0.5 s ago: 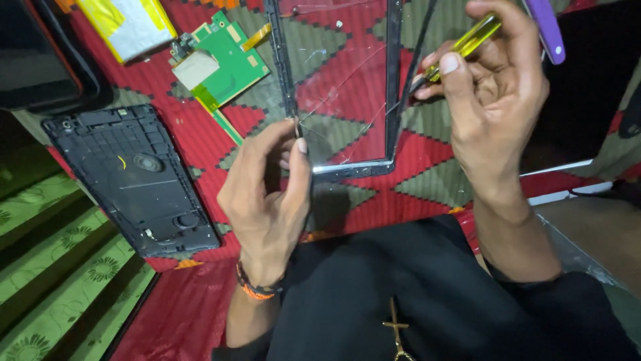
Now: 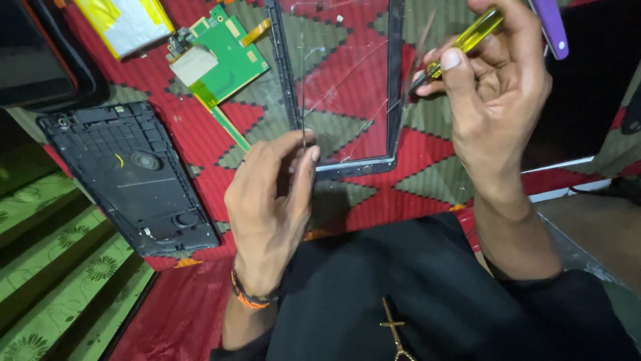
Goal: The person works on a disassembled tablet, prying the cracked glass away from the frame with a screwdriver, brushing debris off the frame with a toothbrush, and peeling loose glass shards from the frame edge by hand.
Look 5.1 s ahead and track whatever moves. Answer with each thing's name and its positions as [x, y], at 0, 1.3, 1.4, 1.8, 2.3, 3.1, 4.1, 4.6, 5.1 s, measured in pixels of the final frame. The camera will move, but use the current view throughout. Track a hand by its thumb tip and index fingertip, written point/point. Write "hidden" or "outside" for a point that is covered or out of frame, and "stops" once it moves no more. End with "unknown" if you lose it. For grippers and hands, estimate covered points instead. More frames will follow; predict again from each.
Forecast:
yellow-handled screwdriver: [456, 51] [480, 147] [468, 146] [458, 157] [456, 155] stops
cracked glass panel: [359, 76] [360, 83] [359, 81] [357, 84] stops
black tablet frame: [340, 78] [340, 78] [340, 78] [340, 78] [340, 78] [342, 89] [346, 89] stops
left hand: [315, 154]/[305, 133] [312, 155]/[301, 140] [312, 154]/[302, 140] [313, 155]/[301, 140] [311, 155]/[300, 138] [327, 178]/[305, 131] [324, 180]/[314, 134] [325, 185]/[317, 132] [326, 185]/[316, 131]
right hand: [450, 52]/outside [491, 139]/[531, 109] [480, 143]/[516, 118] [466, 155]/[501, 132] [466, 149]/[493, 122] [464, 148]/[492, 125] [463, 155]/[493, 131] [464, 150]/[492, 126] [462, 153]/[493, 132]

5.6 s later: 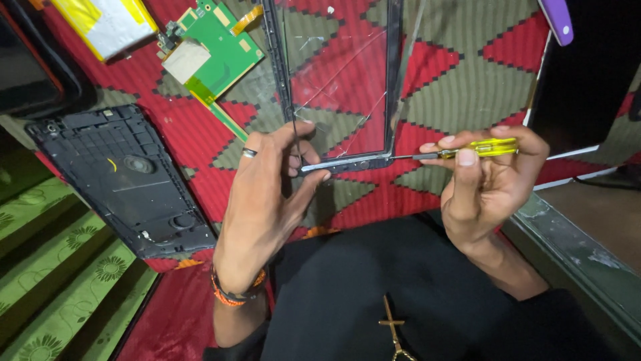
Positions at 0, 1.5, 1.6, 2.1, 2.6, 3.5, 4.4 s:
cracked glass panel: [351, 74] [354, 78] [354, 78] [354, 78] [361, 79] [376, 81] [370, 86]
left hand: [324, 177]/[310, 125] [329, 172]/[311, 135] [331, 171]/[311, 134] [330, 169]/[311, 130] [332, 169]/[316, 135] [335, 177]/[320, 158] [331, 170]/[341, 150]
right hand: [468, 149]/[501, 129] [467, 148]/[499, 127] [466, 149]/[497, 130] [464, 160]/[495, 144] [462, 155]/[491, 137] stops

